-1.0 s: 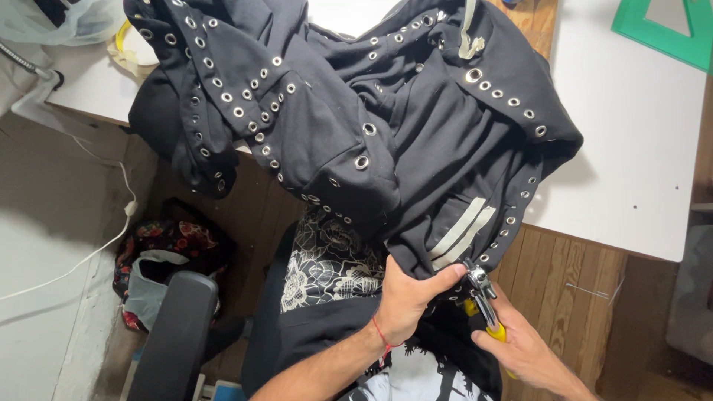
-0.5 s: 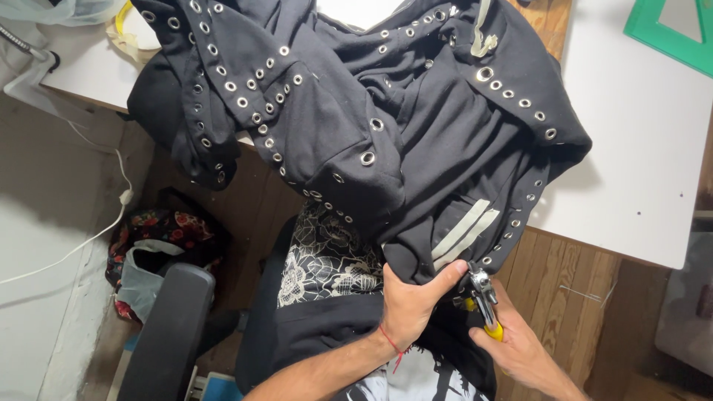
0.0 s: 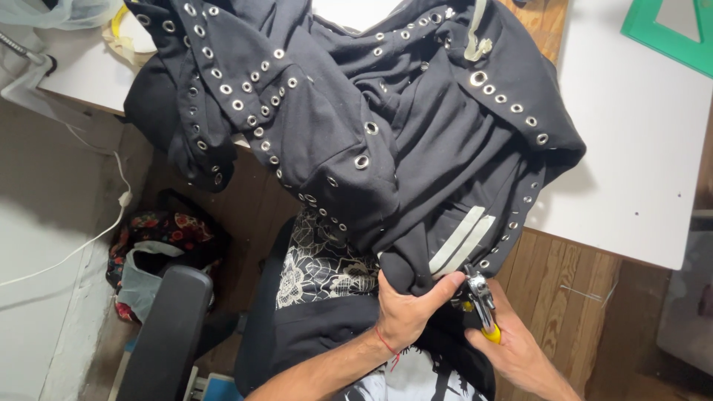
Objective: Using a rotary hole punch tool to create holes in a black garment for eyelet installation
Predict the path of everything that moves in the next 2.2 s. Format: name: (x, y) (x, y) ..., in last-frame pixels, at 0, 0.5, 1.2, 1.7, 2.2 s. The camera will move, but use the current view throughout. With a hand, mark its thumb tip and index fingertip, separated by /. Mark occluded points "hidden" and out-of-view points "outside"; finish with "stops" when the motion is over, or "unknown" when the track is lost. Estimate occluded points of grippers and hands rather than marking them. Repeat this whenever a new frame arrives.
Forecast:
right hand: (470, 329)/(460, 288) (467, 333)/(457, 290) (477, 336)/(468, 330) (480, 335)/(464, 319) (483, 331)/(472, 325)

